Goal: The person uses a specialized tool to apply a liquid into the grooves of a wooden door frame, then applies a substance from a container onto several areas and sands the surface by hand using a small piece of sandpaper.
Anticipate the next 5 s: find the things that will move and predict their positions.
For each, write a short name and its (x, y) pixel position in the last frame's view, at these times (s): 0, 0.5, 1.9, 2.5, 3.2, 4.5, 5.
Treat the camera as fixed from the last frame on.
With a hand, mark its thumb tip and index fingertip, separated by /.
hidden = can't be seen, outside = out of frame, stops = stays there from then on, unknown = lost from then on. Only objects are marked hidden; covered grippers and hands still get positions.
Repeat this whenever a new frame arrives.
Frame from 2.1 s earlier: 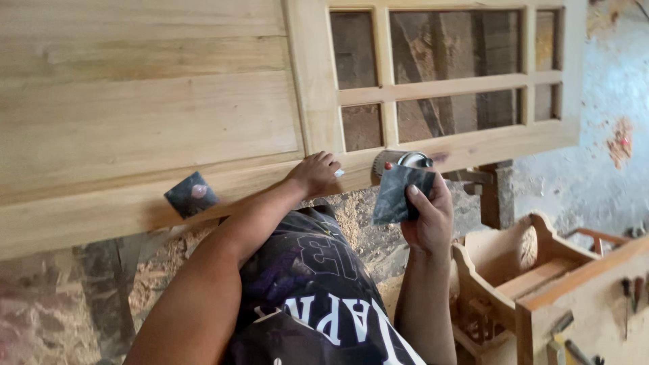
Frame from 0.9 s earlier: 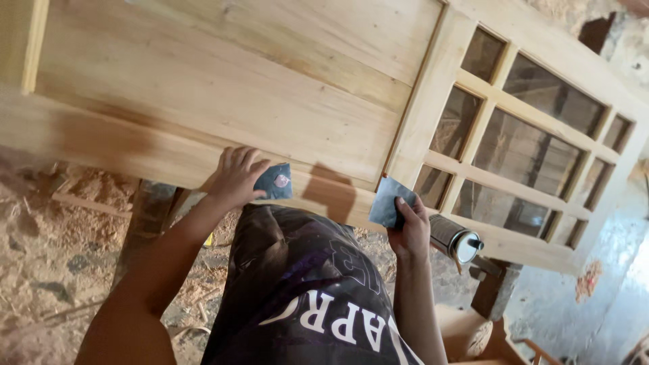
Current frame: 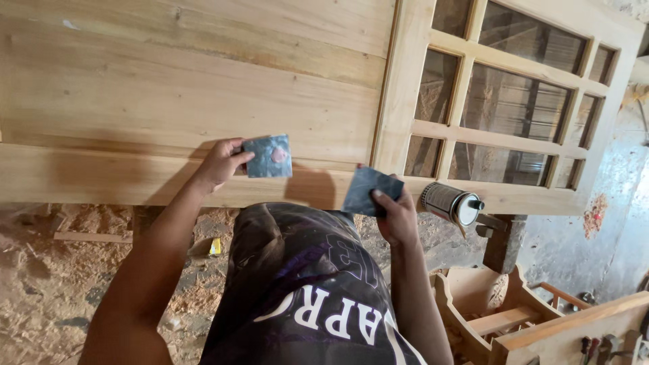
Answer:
metal plate with pink filler blob: (267, 156) (320, 181) (321, 187) (415, 191) (486, 195) (411, 178) (408, 184)
plain metal scraper blade: (371, 192) (359, 181) (364, 186) (373, 190) (412, 196) (397, 192) (396, 187)
left hand: (253, 154)/(258, 147) (313, 166)/(321, 158) (322, 171)/(328, 159) (338, 165)/(346, 160) (371, 161)/(380, 153) (354, 164)/(363, 154) (353, 167)/(364, 157)
right hand: (375, 190)/(377, 183) (368, 192)/(352, 179) (370, 196)/(353, 185) (384, 206)/(374, 186) (421, 198)/(405, 185) (403, 196)/(383, 179) (403, 193)/(383, 182)

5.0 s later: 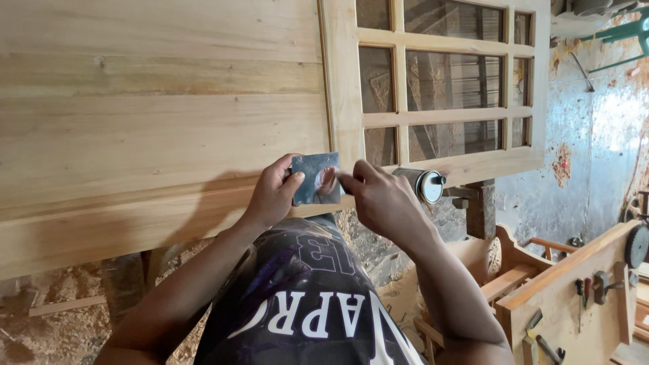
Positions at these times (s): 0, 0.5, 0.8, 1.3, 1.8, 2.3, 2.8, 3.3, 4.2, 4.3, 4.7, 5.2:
metal plate with pink filler blob: (315, 178) (315, 176) (313, 176) (312, 185) (313, 187) (300, 182) (298, 184) (302, 186) (296, 180) (297, 184) (287, 181) (293, 175)
plain metal scraper blade: (346, 182) (349, 189) (343, 181) (345, 187) (344, 193) (328, 201) (322, 205) (343, 190) (356, 204) (351, 209) (359, 192) (315, 198)
left hand: (302, 173)/(312, 161) (302, 171)/(311, 159) (299, 171)/(307, 173) (300, 179)/(308, 176) (299, 180)/(307, 179) (287, 176)/(297, 175) (287, 178)/(296, 178) (285, 178)/(294, 174) (275, 171)/(284, 165) (277, 173)/(289, 167) (273, 170)/(283, 169) (284, 167)/(282, 170)
right hand: (353, 187)/(332, 181) (352, 193)/(334, 183) (351, 191)/(332, 184) (347, 196)/(332, 188) (341, 198)/(328, 191) (331, 200)/(315, 191) (330, 200)/(317, 195) (347, 194)/(338, 181) (358, 207)/(353, 208) (358, 198)/(355, 195) (362, 191)/(360, 188) (316, 199)/(315, 190)

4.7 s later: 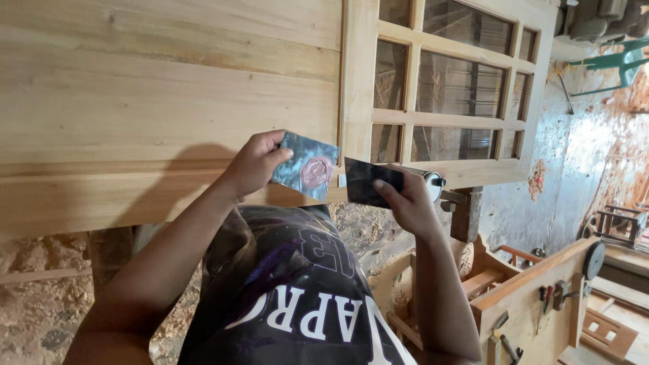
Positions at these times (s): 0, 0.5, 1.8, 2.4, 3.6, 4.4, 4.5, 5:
metal plate with pink filler blob: (304, 165) (309, 160) (348, 122) (323, 107) (228, 75) (248, 88) (249, 89) (252, 99)
plain metal scraper blade: (373, 184) (331, 185) (406, 149) (379, 119) (328, 36) (313, 46) (311, 59) (321, 35)
left hand: (291, 152)/(301, 152) (302, 151)/(298, 154) (326, 112)/(340, 100) (310, 102)/(317, 99) (208, 75)/(218, 68) (230, 87)/(240, 83) (232, 87)/(241, 83) (232, 96)/(242, 91)
right hand: (377, 183)/(374, 180) (333, 187)/(331, 177) (409, 159)/(410, 142) (384, 126)/(374, 114) (329, 44)/(330, 36) (318, 55)/(308, 42) (319, 59)/(305, 48) (332, 44)/(323, 32)

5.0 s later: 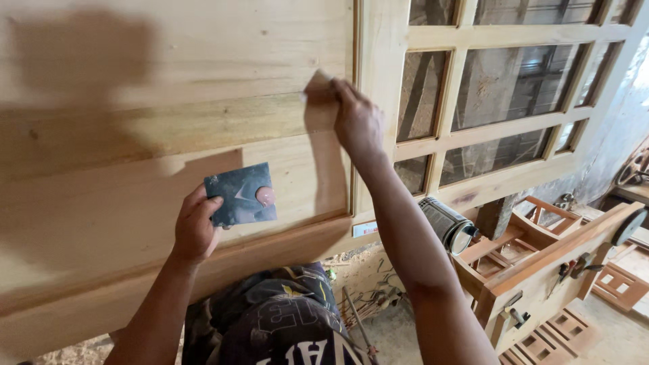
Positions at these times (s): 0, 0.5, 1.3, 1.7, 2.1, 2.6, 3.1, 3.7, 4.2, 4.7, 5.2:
metal plate with pink filler blob: (241, 195) (240, 197) (217, 211) (213, 212) (210, 212) (199, 215) (192, 215) (159, 217) (149, 204) (160, 188) (131, 197)
plain metal scraper blade: (324, 87) (324, 96) (261, 106) (318, 93) (263, 114) (257, 102) (282, 118) (234, 125) (194, 139) (186, 204) (202, 133)
left hand: (216, 200)/(228, 187) (218, 203)/(230, 193) (194, 218)/(205, 206) (189, 224)/(199, 208) (185, 222)/(197, 210) (174, 227)/(183, 212) (164, 223)/(175, 211) (135, 233)/(143, 219) (130, 216)/(137, 205) (143, 198)/(153, 188) (116, 209)/(122, 203)
right hand: (339, 100)/(327, 83) (327, 109)/(317, 86) (284, 114)/(271, 96) (321, 115)/(316, 94) (275, 129)/(256, 109) (264, 135)/(258, 99) (309, 127)/(297, 110) (243, 136)/(218, 120) (208, 148)/(191, 136) (212, 208)/(167, 207) (220, 139)/(193, 123)

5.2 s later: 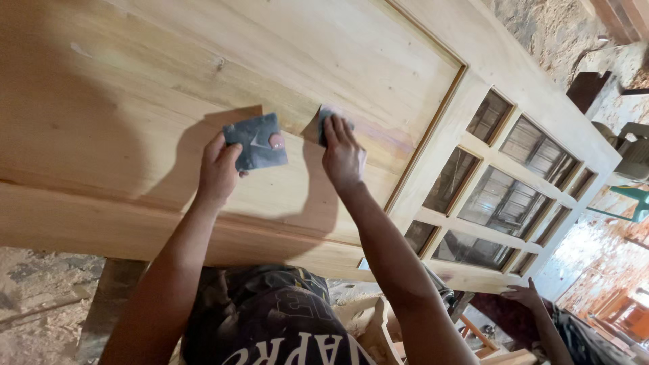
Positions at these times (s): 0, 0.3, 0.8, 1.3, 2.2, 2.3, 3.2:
metal plate with pink filler blob: (256, 142) (255, 167) (226, 171) (233, 174) (190, 184) (196, 180) (251, 195)
plain metal scraper blade: (332, 125) (325, 117) (274, 99) (346, 118) (260, 82) (248, 87) (335, 163)
left hand: (240, 145)/(246, 143) (240, 171)/(246, 167) (210, 175)/(216, 170) (217, 178)/(223, 171) (171, 191)/(175, 183) (178, 187)/(183, 180) (234, 200)/(240, 195)
right hand: (340, 135)/(330, 115) (336, 127)/(327, 108) (289, 118)/(277, 93) (346, 127)/(346, 110) (280, 100)/(266, 70) (274, 103)/(256, 79) (342, 176)/(339, 156)

